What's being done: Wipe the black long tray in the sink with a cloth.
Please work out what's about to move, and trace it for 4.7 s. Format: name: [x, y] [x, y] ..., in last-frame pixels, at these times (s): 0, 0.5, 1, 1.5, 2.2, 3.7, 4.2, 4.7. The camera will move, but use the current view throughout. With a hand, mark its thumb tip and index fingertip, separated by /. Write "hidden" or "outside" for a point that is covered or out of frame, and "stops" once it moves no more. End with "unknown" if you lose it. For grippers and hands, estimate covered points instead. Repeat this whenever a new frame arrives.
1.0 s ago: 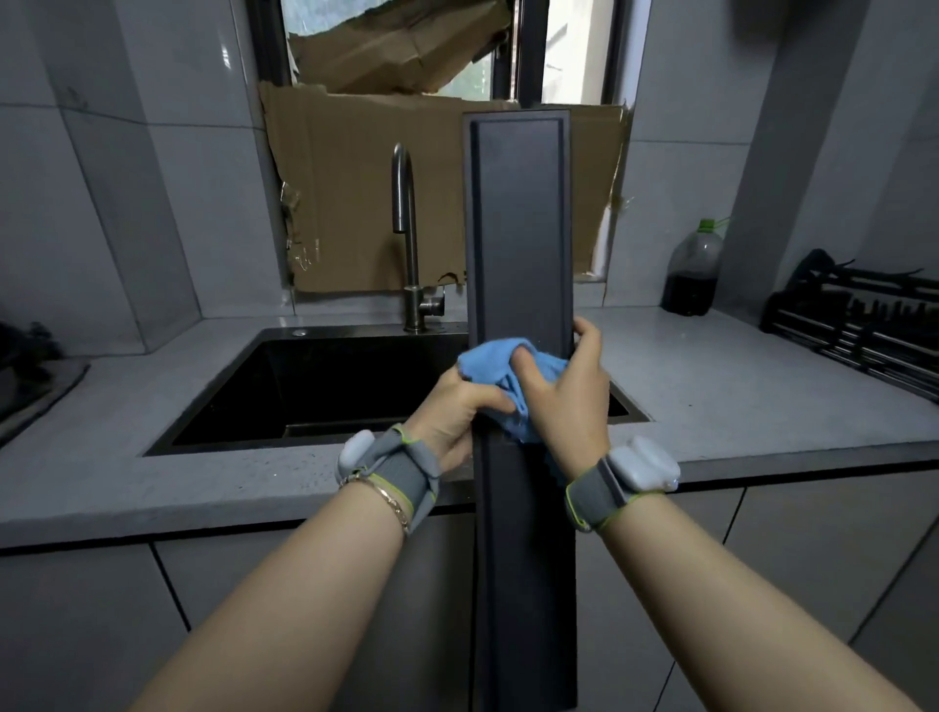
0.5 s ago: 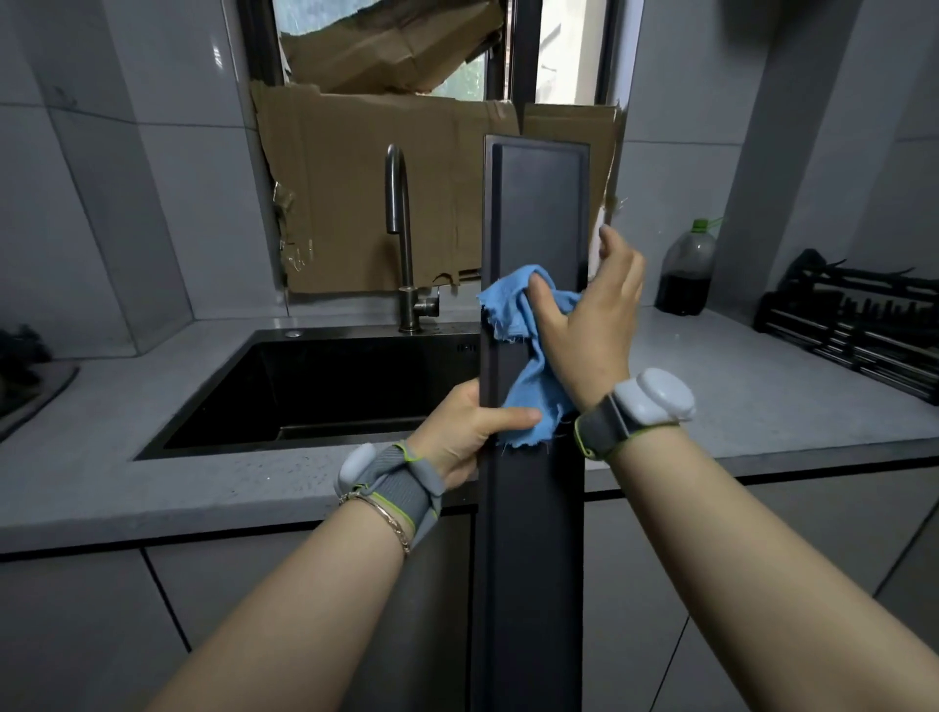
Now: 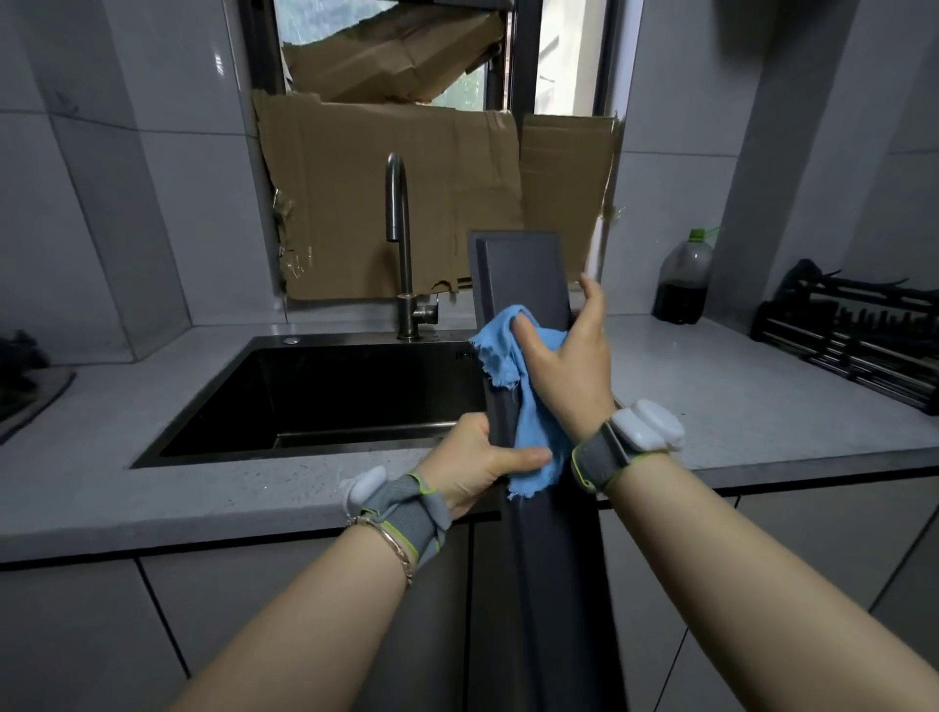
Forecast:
long black tray: [546, 477] [542, 490] [611, 454] [663, 352] [695, 182] outside outside outside
blue cloth: [524, 389] [522, 379] [586, 296] [738, 151] [761, 305] outside outside outside
left hand: [544, 460]/[550, 439] [552, 428]/[547, 390] [604, 404]/[601, 367] [661, 252]/[662, 230] [693, 68]/[689, 45] unknown
right hand: [513, 311]/[577, 270] [509, 297]/[579, 234] [606, 209]/[616, 241] [778, 83]/[790, 77] [769, 321]/[742, 313] outside outside outside

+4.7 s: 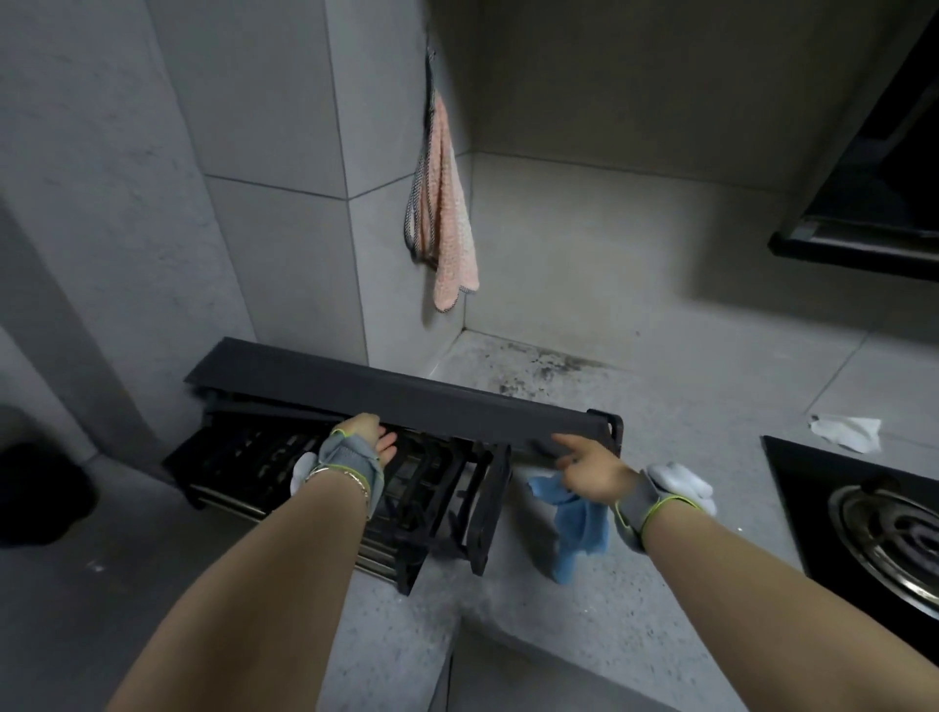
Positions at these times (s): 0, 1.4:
blue cloth: [574, 521] outside
left hand: [374, 421]/[373, 426] outside
right hand: [567, 471]/[555, 439] outside

